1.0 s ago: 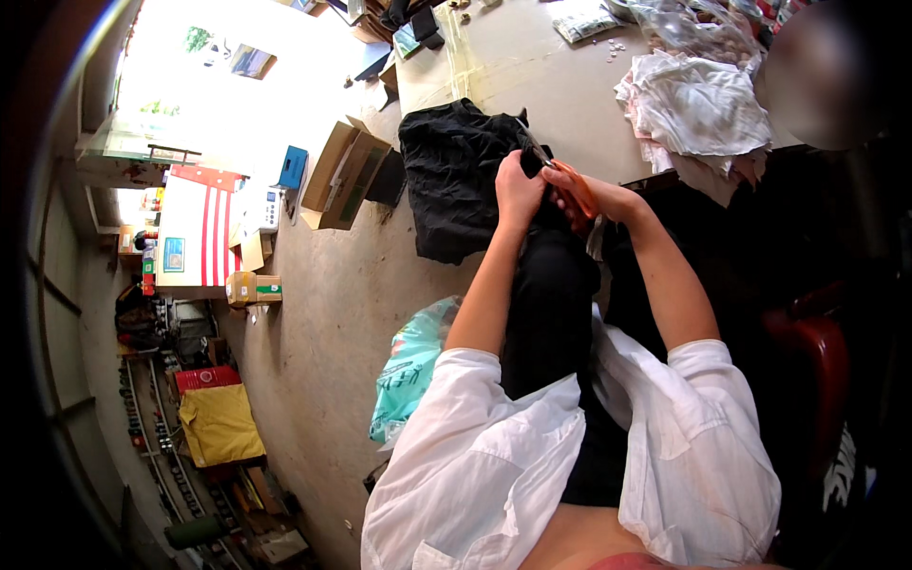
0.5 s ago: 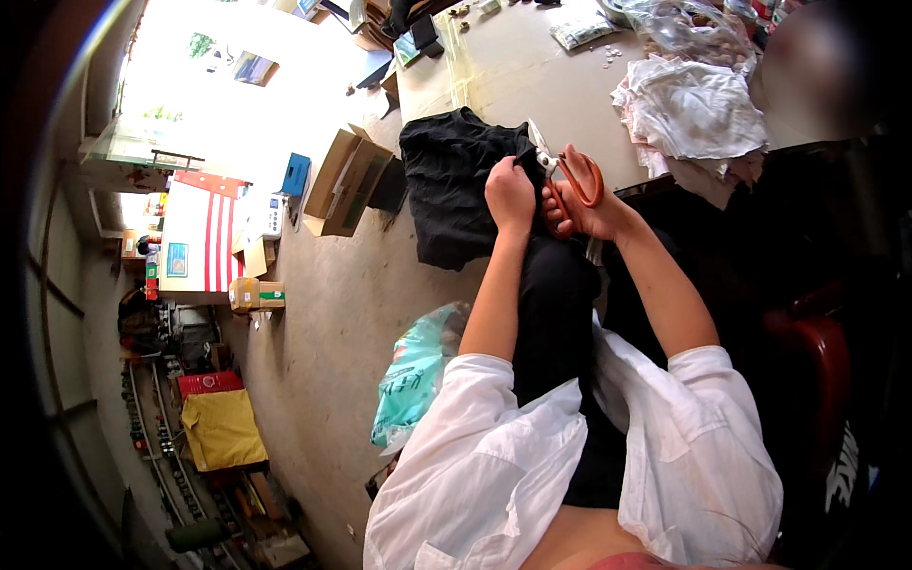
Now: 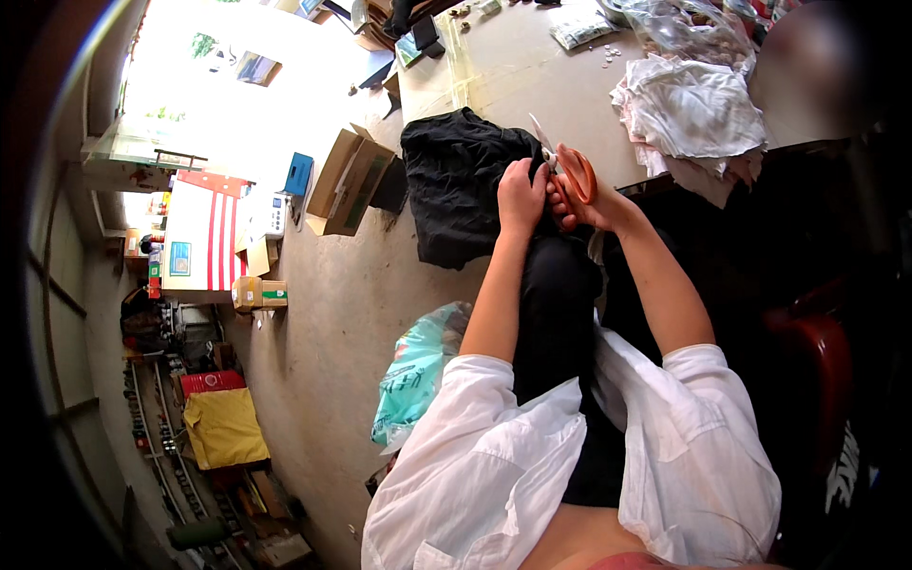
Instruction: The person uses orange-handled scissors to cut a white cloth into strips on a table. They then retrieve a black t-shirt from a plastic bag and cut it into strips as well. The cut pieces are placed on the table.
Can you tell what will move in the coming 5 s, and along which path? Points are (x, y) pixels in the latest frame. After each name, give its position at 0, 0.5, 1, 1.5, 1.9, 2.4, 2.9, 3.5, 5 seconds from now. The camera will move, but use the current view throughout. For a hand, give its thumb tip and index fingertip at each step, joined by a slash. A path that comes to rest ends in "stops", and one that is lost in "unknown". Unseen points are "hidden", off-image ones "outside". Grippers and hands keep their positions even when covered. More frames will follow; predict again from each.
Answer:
orange-handled scissors: (560, 165) (547, 173) (548, 178) (548, 180) (550, 180) (538, 170) (518, 150) (515, 144) (584, 99)
black t-shirt: (462, 185) (458, 187) (458, 187) (457, 190) (455, 190) (480, 192) (477, 189) (462, 185) (502, 172)
left hand: (544, 165)/(533, 171) (537, 169)/(522, 169) (525, 172)/(521, 174) (526, 192)/(525, 191) (497, 173)/(484, 166) (473, 138)/(474, 139) (470, 128)/(471, 128) (476, 129)/(508, 144) (484, 72)/(492, 74)
right hand: (565, 147)/(557, 192) (541, 168)/(557, 201) (538, 178)/(559, 204) (546, 176)/(558, 206) (549, 176)/(559, 199) (536, 165)/(548, 195) (510, 149)/(532, 176) (510, 135)/(511, 168) (556, 92)/(571, 121)

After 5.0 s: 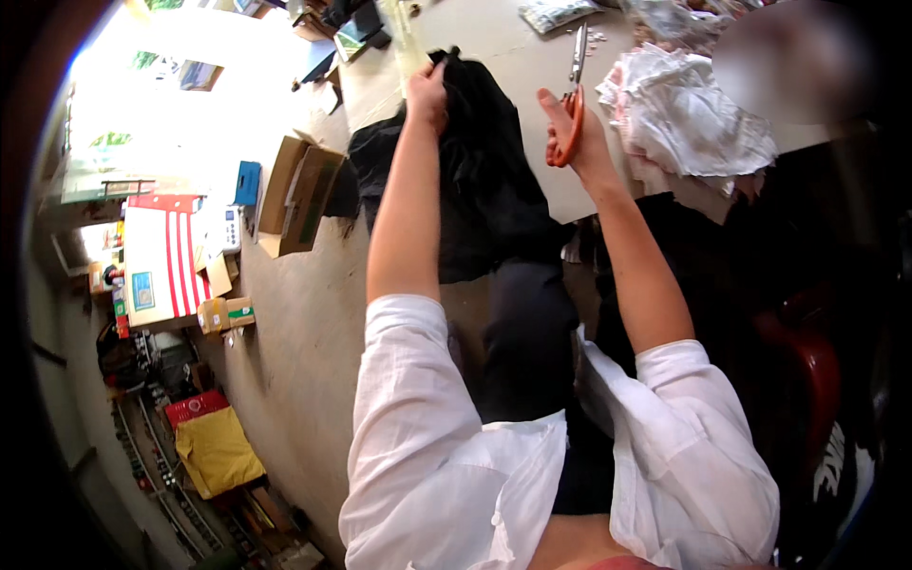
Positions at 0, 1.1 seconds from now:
orange-handled scissors: (574, 100) (608, 81)
black t-shirt: (470, 178) (457, 140)
left hand: (444, 61)/(454, 63) (551, 74)/(538, 71)
right hand: (541, 91)/(558, 125) (566, 82)/(577, 103)

